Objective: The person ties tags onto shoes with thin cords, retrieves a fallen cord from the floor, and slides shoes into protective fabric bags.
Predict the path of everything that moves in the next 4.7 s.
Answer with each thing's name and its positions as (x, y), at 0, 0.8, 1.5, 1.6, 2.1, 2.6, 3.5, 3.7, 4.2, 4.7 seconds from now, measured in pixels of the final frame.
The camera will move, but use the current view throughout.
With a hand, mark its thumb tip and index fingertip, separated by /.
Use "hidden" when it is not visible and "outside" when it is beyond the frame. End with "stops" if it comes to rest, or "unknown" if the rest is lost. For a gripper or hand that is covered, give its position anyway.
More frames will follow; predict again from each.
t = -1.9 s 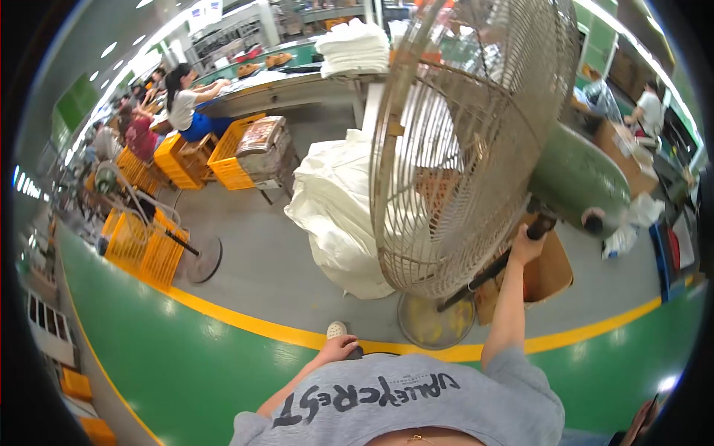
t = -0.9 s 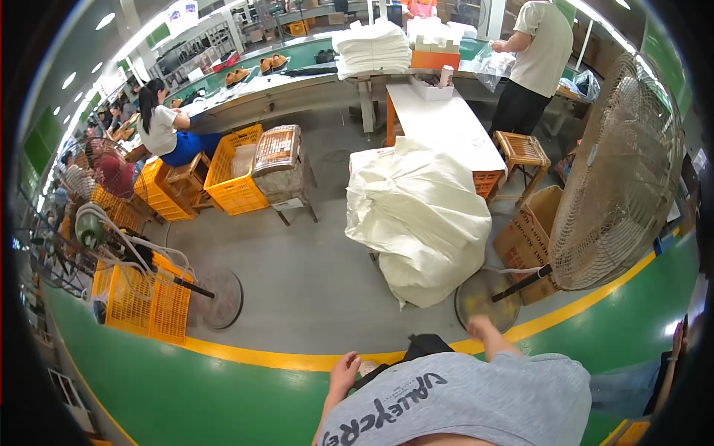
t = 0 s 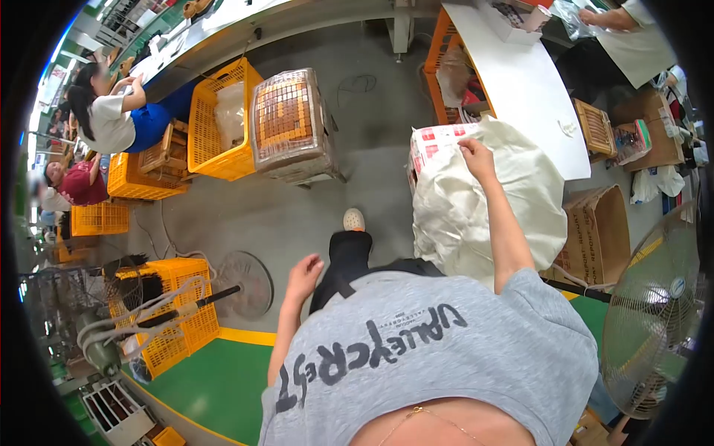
thin black cord: (357, 85) (357, 85) (351, 87) (352, 88) (349, 95) (321, 50) outside outside outside outside
left hand: (321, 263)/(317, 255) (271, 83)/(257, 82) unknown
right hand: (463, 147)/(460, 142) (374, 80)/(374, 80) (362, 77)/(360, 73) (359, 76)/(360, 69) (357, 88)/(358, 87) (326, 51)/(326, 50) outside outside outside outside

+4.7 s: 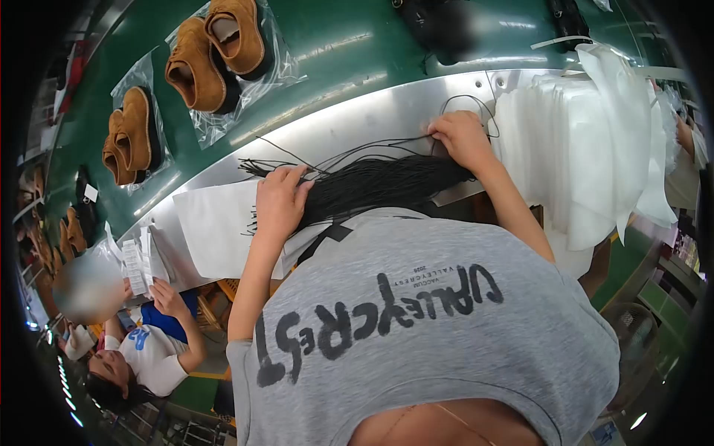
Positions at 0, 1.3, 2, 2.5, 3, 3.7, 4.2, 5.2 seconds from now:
white fabric shoe bag: (220, 229) (43, 247) (141, 57) outside (177, 19) (145, 166) (63, 209) (146, 120)
tan suede shoe: (239, 33) (239, 33) (239, 33) (244, 24) (183, 125) (220, 204) stops
right hand: (438, 133)/(435, 132) (338, 135)/(336, 101) (257, 21)/(183, 54) outside unknown

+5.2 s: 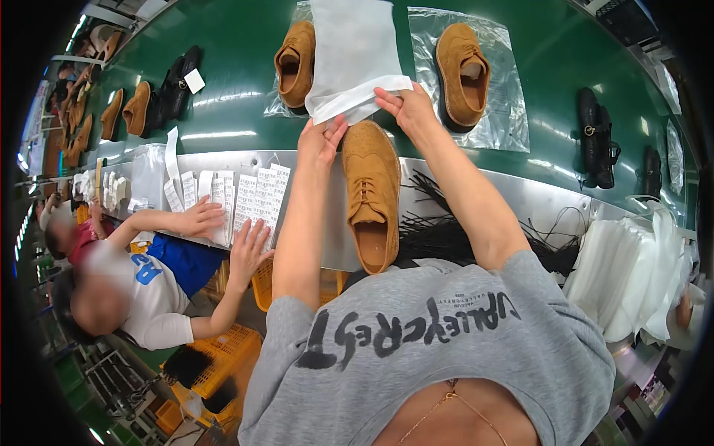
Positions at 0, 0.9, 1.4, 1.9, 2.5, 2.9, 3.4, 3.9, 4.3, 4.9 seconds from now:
white fabric shoe bag: (355, 61) (366, 85) (315, 113) (361, 124) (363, 120) (383, 124) (387, 143) (375, 169) (353, 165) (347, 170)
tan suede shoe: (371, 195) (371, 195) (354, 212) (369, 211) (378, 212) (375, 215) (375, 218) (376, 226) (360, 222) (370, 242)
left hand: (321, 113)/(323, 105) (325, 150)/(324, 129) (319, 173)/(324, 159) (339, 222)/(341, 210) (343, 205)/(357, 195) (339, 210)/(339, 192) (349, 212)/(348, 184) (353, 238)/(358, 234) (334, 227)/(326, 207) (351, 260)/(345, 240)
right hand: (397, 89)/(395, 78) (394, 143)/(390, 134) (376, 142)/(366, 127) (407, 224)/(394, 201) (389, 207)/(393, 183) (405, 213)/(402, 198) (396, 194)/(395, 178) (405, 223)/(406, 215) (389, 214)/(392, 196) (406, 236)/(406, 216)

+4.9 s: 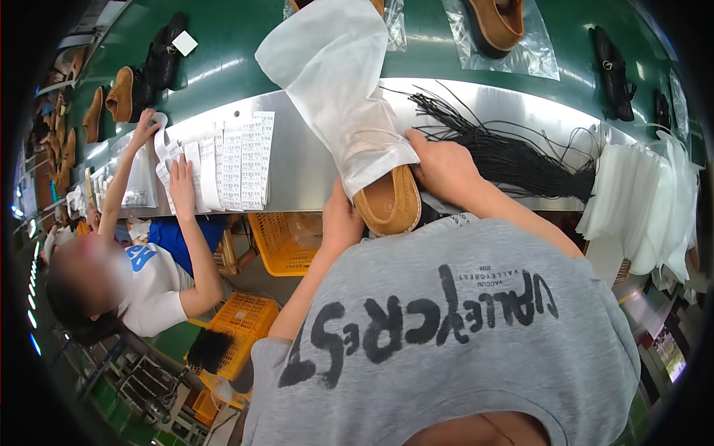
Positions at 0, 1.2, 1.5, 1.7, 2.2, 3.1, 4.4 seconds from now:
white fabric shoe bag: (340, 95) hidden (583, 38) (574, 37) stops
tan suede shoe: (377, 173) hidden (584, 48) (576, 41) stops
tan suede shoe: (496, 22) (496, 22) (496, 22) (496, 22) (496, 22) hidden (529, 12)

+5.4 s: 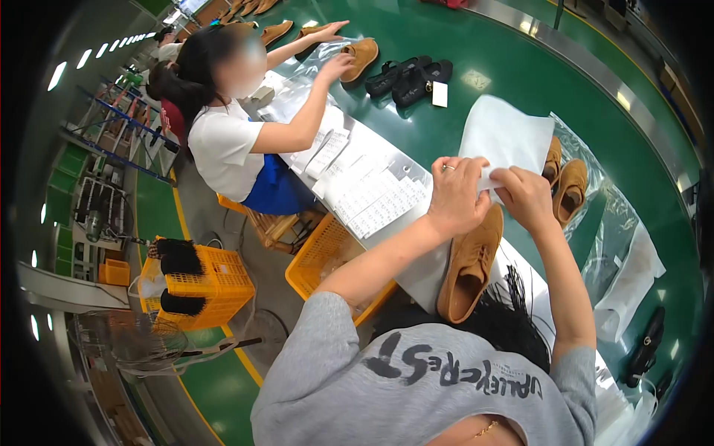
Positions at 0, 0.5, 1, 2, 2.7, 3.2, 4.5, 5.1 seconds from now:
tan suede shoe: (471, 262) (471, 262) (471, 262) (478, 268) (489, 268) (464, 274) (471, 252) (474, 259)
white fabric shoe bag: (504, 139) (489, 135) (490, 154) (486, 192) (505, 216) (479, 208) (473, 181) (479, 193)
left hand: (478, 190)/(488, 171) (456, 165)/(453, 147) (473, 191)/(468, 171) (451, 247)/(457, 239) (463, 260)/(479, 263) (458, 277)/(465, 270) (457, 243)/(463, 237) (458, 256)/(465, 249)
right hand: (498, 185)/(497, 175) (533, 170)/(537, 163) (514, 211)/(518, 193) (514, 261)/(517, 233) (502, 266)/(504, 258) (489, 260)/(488, 254) (499, 251)/(499, 241) (498, 258)/(497, 249)

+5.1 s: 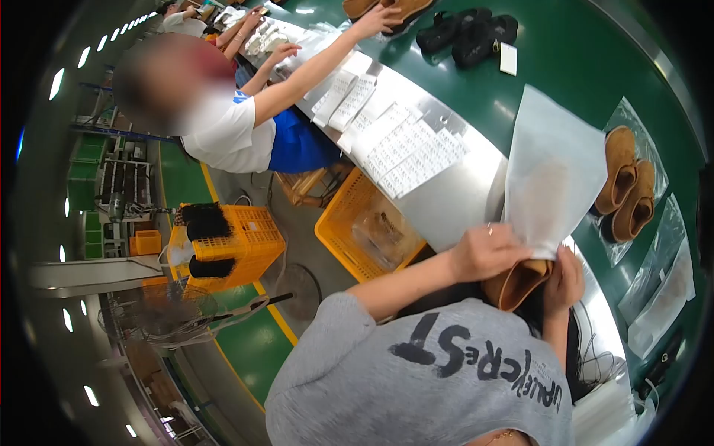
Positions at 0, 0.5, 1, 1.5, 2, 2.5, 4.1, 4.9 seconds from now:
tan suede shoe: (530, 248) (514, 243) (516, 236) (512, 231) (504, 244) (501, 248) hidden (667, 352)
white fabric shoe bag: (549, 173) (541, 173) (537, 175) (538, 163) (532, 170) (508, 182) hidden (669, 351)
tan suede shoe: (633, 201) (633, 201) (633, 201) (633, 201) (633, 201) (633, 201) (633, 201) (678, 284)
left hand: (517, 252)/(528, 247) (499, 253)/(507, 252) (485, 253)/(499, 246) (488, 221)/(487, 202) (486, 238)/(493, 228) (467, 261)/(466, 229) unknown
right hand: (559, 255)/(560, 246) (537, 257)/(539, 250) (538, 252)/(544, 240) (540, 224)/(543, 221) (533, 234)/(538, 231) (519, 281)/(527, 262) unknown

